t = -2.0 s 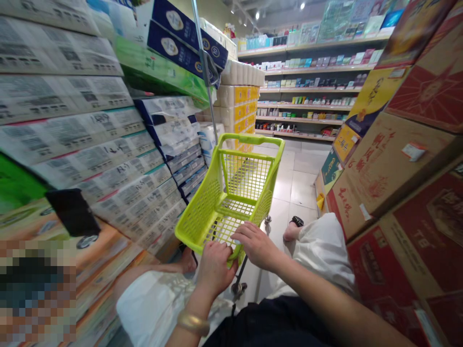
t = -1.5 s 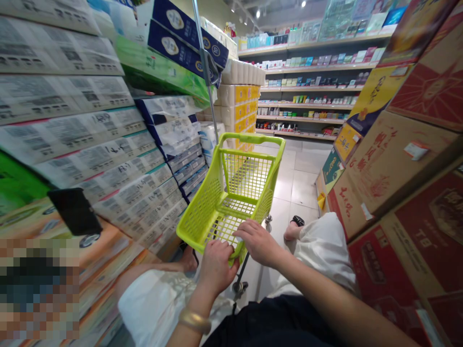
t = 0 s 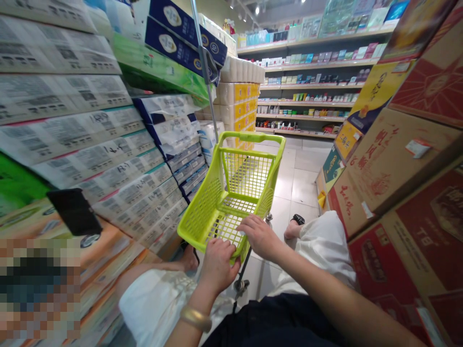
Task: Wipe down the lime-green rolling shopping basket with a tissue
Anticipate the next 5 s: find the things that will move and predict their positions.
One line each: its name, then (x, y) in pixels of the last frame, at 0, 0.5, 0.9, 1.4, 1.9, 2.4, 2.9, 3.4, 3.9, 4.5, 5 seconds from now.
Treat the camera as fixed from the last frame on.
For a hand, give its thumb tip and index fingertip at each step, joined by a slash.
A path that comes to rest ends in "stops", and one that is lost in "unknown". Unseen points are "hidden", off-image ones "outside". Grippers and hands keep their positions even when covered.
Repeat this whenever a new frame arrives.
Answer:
lime-green rolling shopping basket: (234, 194) (237, 197) (242, 199) (245, 198) (249, 198) stops
white tissue: hidden (229, 239) (233, 228) (235, 223) (233, 228) (229, 228) (229, 228) (239, 222) (250, 212) (261, 206) (253, 210)
left hand: (237, 258)/(235, 259) (229, 256)/(221, 265) (214, 251)/(206, 262) (232, 241)/(233, 224) (231, 240)/(229, 236) (229, 240)/(227, 236) (229, 241)/(227, 238) (229, 241)/(227, 238) (229, 241)/(228, 239) (229, 239)/(229, 236) (230, 237)/(230, 233)
right hand: (245, 233)/(235, 232) (232, 246)/(224, 240) (237, 232)/(228, 229) (244, 226)/(236, 220) (239, 229)/(231, 225) (233, 230)/(226, 225) (234, 230)/(228, 224) (243, 226)/(236, 220) (254, 220)/(245, 214) (263, 212)/(254, 208) (256, 216)/(248, 210)

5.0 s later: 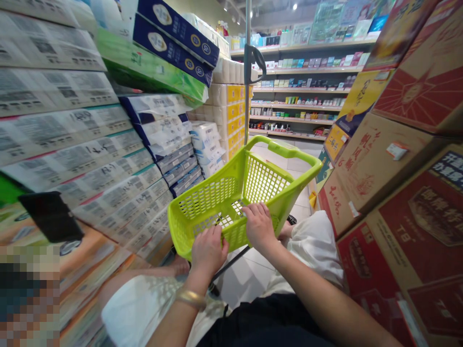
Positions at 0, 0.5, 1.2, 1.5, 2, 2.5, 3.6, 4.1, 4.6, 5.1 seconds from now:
lime-green rolling shopping basket: (240, 197) (245, 196) (247, 197) (246, 197) (243, 197) (245, 197) (239, 205) stops
white tissue: (245, 212) (252, 209) (252, 209) (259, 206) (259, 206) hidden (280, 201) (280, 201) (283, 200) (302, 194)
left hand: (222, 240)/(222, 236) (219, 237)/(218, 233) (216, 235)/(214, 230) (212, 234)/(210, 231) (209, 234)/(208, 231) (212, 236)/(211, 234) (247, 238)/(248, 217) (248, 240)/(251, 218) (246, 240)/(249, 219) (242, 238)/(246, 220)
right hand: (248, 218)/(240, 212) (254, 214)/(244, 208) (258, 214)/(249, 207) (265, 210)/(254, 204) (265, 209)/(255, 204) (240, 220)/(232, 214) (282, 208)/(271, 199) (285, 207)/(273, 199) (289, 206)/(277, 198) (303, 200)/(291, 192)

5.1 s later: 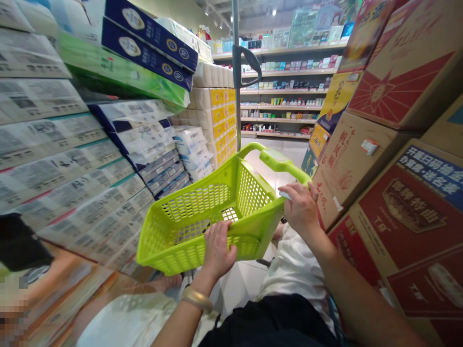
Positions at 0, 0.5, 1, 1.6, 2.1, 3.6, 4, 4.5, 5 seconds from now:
lime-green rolling shopping basket: (223, 212) (226, 209) (228, 203) (231, 203) (229, 202) (221, 207) (224, 213) (227, 205) (226, 196)
white tissue: (285, 194) (279, 205) (265, 220) (272, 224) (257, 217) (256, 198) (268, 195) (261, 198) (265, 196)
left hand: (229, 244)/(233, 225) (218, 236)/(220, 227) (259, 239)/(262, 206) (277, 243)/(272, 230) (246, 237)/(244, 241) (222, 249)/(223, 247) (207, 259)/(210, 262) (186, 237)/(195, 229) (223, 225)/(218, 202)
right hand: (287, 200)/(275, 193) (283, 208)/(271, 202) (274, 225)/(259, 214) (281, 227)/(265, 223) (266, 222)/(251, 219) (260, 198)/(251, 199) (263, 195)/(255, 195) (258, 201)/(249, 194) (264, 199)/(256, 191)

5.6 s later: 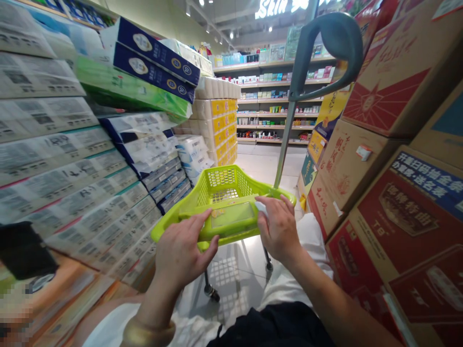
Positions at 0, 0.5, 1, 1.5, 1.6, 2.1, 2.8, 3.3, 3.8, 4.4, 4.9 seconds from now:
lime-green rolling shopping basket: (226, 202) (223, 204) (216, 201) (210, 202) (210, 202) (208, 204) (206, 207) (203, 208) (205, 211) (209, 210) (211, 214)
white tissue: (261, 207) (261, 214) (251, 220) (251, 225) (255, 216) (252, 215) (254, 213) (237, 195) (222, 159) (215, 187) (213, 219)
left hand: (216, 235)/(210, 211) (200, 233)/(198, 213) (224, 232)/(227, 206) (236, 239)/(240, 222) (234, 239)/(238, 223) (228, 242)/(231, 229) (221, 243)/(217, 241) (232, 246)/(222, 253) (217, 251)/(207, 254) (203, 237)/(203, 214) (203, 208)/(201, 184)
right hand: (264, 211)/(257, 201) (264, 216)/(258, 209) (252, 223)/(246, 216) (253, 228)/(244, 220) (256, 222)/(247, 217) (257, 219)/(247, 214) (258, 216)/(251, 208) (232, 202)/(235, 184) (220, 167)/(212, 148) (208, 196)/(206, 174) (212, 230)/(219, 197)

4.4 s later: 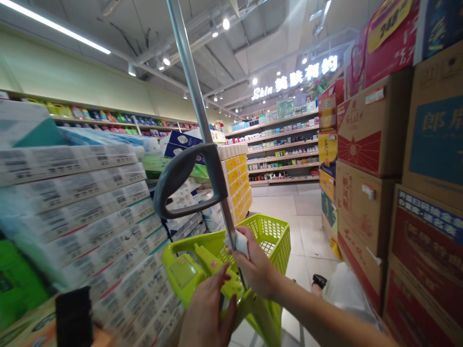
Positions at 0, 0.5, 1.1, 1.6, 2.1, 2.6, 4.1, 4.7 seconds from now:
lime-green rolling shopping basket: (235, 265) (237, 269) (235, 276) (232, 281) (236, 282) (233, 285) (217, 293) (211, 299)
white tissue: (239, 243) (239, 274) (230, 232) (226, 227) (216, 207) hidden (164, 190) (151, 215)
left hand: (232, 295)/(230, 270) (231, 263)/(227, 241) (225, 258)/(226, 236) (217, 253)/(210, 227) (173, 220)/(179, 208) (166, 218)/(177, 208) (153, 221)/(167, 202) (170, 226)/(177, 202)
right hand: (233, 252)/(231, 232) (239, 287)/(242, 252) (228, 242)/(231, 211) (224, 237)/(227, 208) (217, 216)/(219, 192) unknown

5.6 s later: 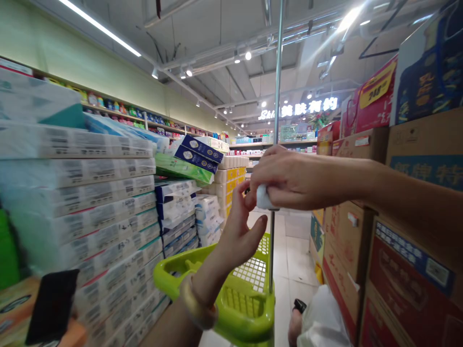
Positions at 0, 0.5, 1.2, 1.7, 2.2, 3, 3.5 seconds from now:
lime-green rolling shopping basket: (231, 281) (246, 287) (234, 274) (240, 271) (232, 268) (221, 264) (220, 271)
white tissue: (265, 198) (295, 178) (258, 168) (263, 201) (241, 276) (225, 287) (218, 300)
left hand: (272, 217)/(257, 184) (291, 217)/(297, 190) (265, 211)/(261, 203) (257, 209)/(246, 207) (217, 205)/(209, 205) (183, 203)/(172, 201) (172, 231)/(165, 215)
right hand: (259, 193)/(260, 205) (296, 179)/(292, 190) (269, 167)/(257, 168) (263, 211)/(262, 204) (246, 280)/(240, 275) (228, 296)/(219, 295) (216, 307)/(208, 294)

